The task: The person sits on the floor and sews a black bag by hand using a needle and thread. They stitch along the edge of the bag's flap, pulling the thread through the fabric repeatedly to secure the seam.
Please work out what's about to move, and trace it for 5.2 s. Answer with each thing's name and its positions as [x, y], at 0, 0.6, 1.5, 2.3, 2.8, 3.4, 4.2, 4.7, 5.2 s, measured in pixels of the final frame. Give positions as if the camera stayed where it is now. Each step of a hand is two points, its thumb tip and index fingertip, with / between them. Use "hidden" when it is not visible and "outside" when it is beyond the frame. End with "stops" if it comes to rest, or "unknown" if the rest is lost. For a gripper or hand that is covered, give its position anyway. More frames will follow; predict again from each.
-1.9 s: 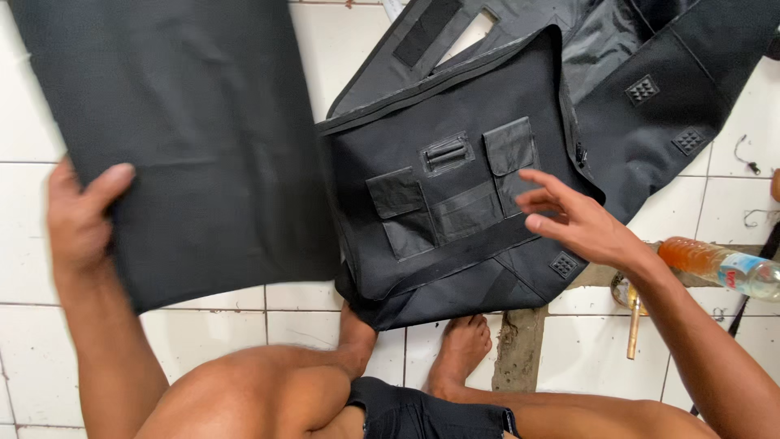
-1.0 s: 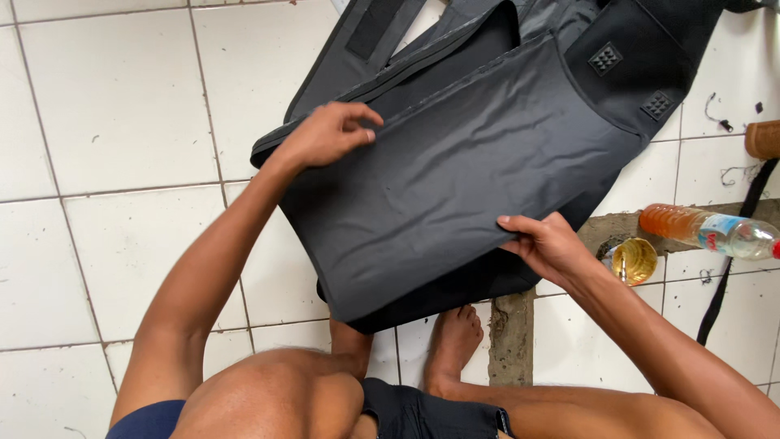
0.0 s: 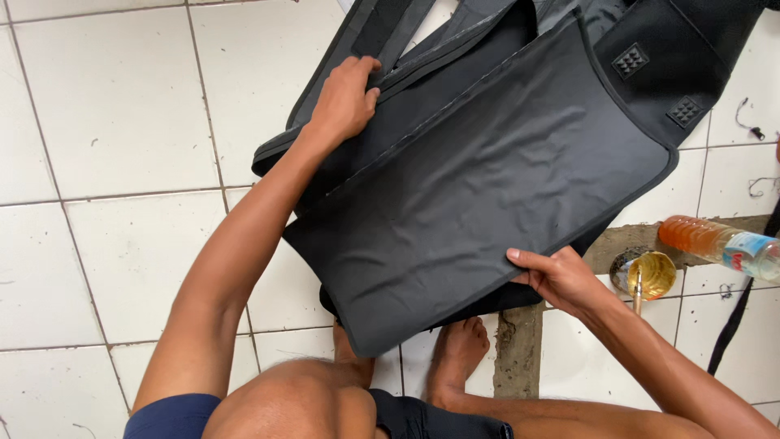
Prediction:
black fabric flap panel: [475, 195] [482, 219] [472, 197] [463, 199] [461, 199] [460, 199] [463, 199] stops
black bag body with pockets: [487, 55] [473, 96] [444, 107] [439, 109] [435, 109] [436, 111] [443, 113] [446, 118] [448, 123]
left hand: [376, 89]/[377, 68] [390, 146]/[393, 145] [374, 149]/[388, 144] [370, 148]/[381, 141] [372, 151]/[382, 146] [374, 159]/[383, 150] [385, 162]/[382, 171] [393, 166]/[388, 172] [397, 173]/[394, 175]
right hand: [511, 252]/[502, 233] [494, 284]/[532, 307] [475, 256]/[478, 255] [469, 255]/[465, 238] [464, 253]/[462, 235] [463, 251]/[461, 232] [462, 254]/[461, 247] [461, 256]/[461, 258] [458, 263]/[483, 275]

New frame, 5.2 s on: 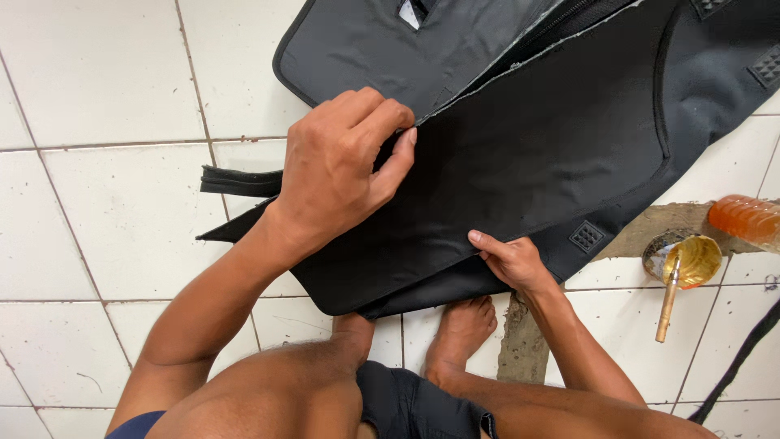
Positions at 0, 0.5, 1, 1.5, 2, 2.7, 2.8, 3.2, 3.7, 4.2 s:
black fabric flap panel: [485, 171] [486, 175] [482, 183] [480, 184] [484, 187] [472, 223] [459, 227] [440, 246] [433, 231] [431, 235]
black bag body with pockets: [475, 59] [476, 62] [482, 69] [487, 68] [490, 69] [528, 110] [529, 112] [512, 119] [497, 125] [479, 133]
left hand: [405, 128]/[400, 130] [412, 131]/[404, 136] [411, 135]/[403, 149] [421, 130]/[410, 143] [423, 129]/[415, 137] [425, 178]/[405, 184] [422, 185]/[402, 196] [425, 182]/[411, 189] [433, 176]/[421, 182] [435, 178]/[423, 177]
right hand: [471, 235]/[499, 251] [469, 243]/[494, 257] [461, 248]/[505, 269] [459, 253]/[502, 273] [459, 257]/[465, 263] [647, 209]/[688, 112] [689, 196]/[724, 100] [642, 232]/[636, 178] [505, 182]/[489, 159] [517, 163]/[525, 170]

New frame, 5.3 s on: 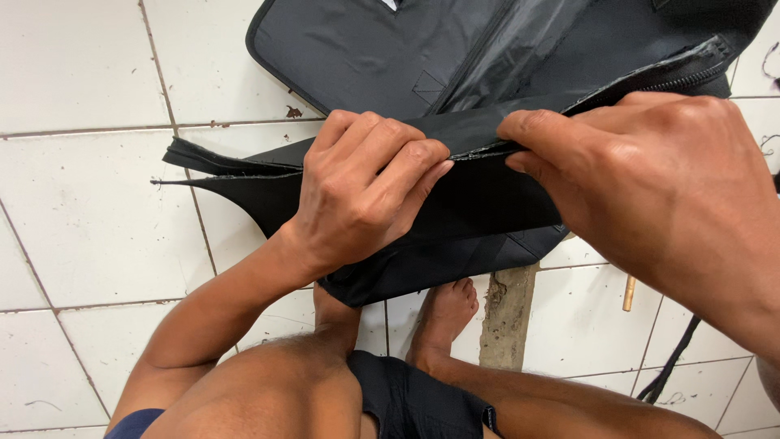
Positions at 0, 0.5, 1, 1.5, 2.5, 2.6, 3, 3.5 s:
black fabric flap panel: [439, 207] [442, 211] [443, 213] [445, 217] [453, 220] [455, 217] [463, 223] [484, 231]
black bag body with pockets: [487, 104] [485, 108] [487, 110] [490, 112] [491, 112] [494, 113] [500, 118] [508, 122]
left hand: [448, 149]/[435, 159] [450, 160]/[441, 159] [454, 165]/[442, 166] [458, 168]/[445, 170] [471, 165]/[466, 160] [469, 164]/[460, 162] [494, 174]/[482, 156] [503, 175]/[494, 170]
right hand: [531, 154]/[528, 141] [489, 171]/[504, 157] [481, 152]/[488, 177] [532, 141]/[533, 162] [524, 148]/[530, 168] [556, 149]/[537, 136] [566, 149]/[551, 150] [575, 153]/[554, 171]

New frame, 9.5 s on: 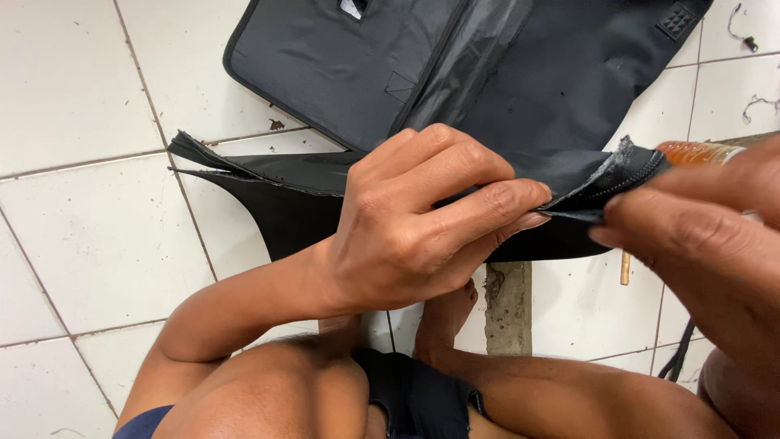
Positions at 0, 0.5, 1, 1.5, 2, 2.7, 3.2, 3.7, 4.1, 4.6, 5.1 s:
black fabric flap panel: [307, 222] [326, 214] [336, 212] [340, 213] [344, 218] [343, 225] [345, 226] [347, 229] stops
black bag body with pockets: [475, 112] [486, 120] [484, 120] [491, 123] [491, 128] [493, 132] [496, 134] stops
left hand: [542, 199]/[537, 190] [549, 195]/[542, 185] [557, 197]/[549, 186] [569, 198]/[558, 193] [564, 220]/[553, 211] [555, 247]/[540, 235] [552, 261]/[545, 248] [552, 263]/[542, 243] [552, 269]/[542, 249] [560, 258]/[538, 255] [545, 259]/[533, 261]

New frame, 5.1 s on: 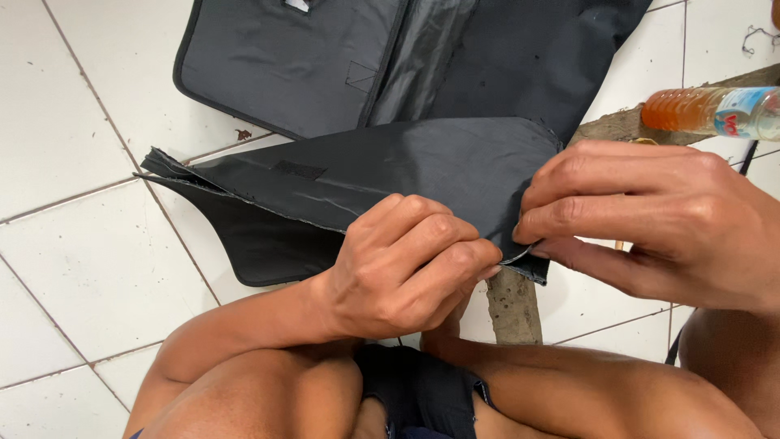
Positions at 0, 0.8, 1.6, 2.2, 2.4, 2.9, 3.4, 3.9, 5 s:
left hand: [492, 251]/[486, 252] [470, 267]/[480, 273] [494, 275]/[482, 271] [485, 282]/[481, 275] [493, 281]/[485, 269] [492, 275]/[485, 268] [505, 279]/[493, 270] [496, 275]/[487, 275] [492, 268]/[478, 269]
right hand: [536, 243]/[525, 237] [525, 264]/[514, 260] [525, 270]/[522, 261] [543, 254]/[531, 270] [536, 324]/[530, 273] [519, 272]/[536, 263] [517, 278]/[539, 269] [530, 268]/[531, 243] [525, 251]/[494, 242]

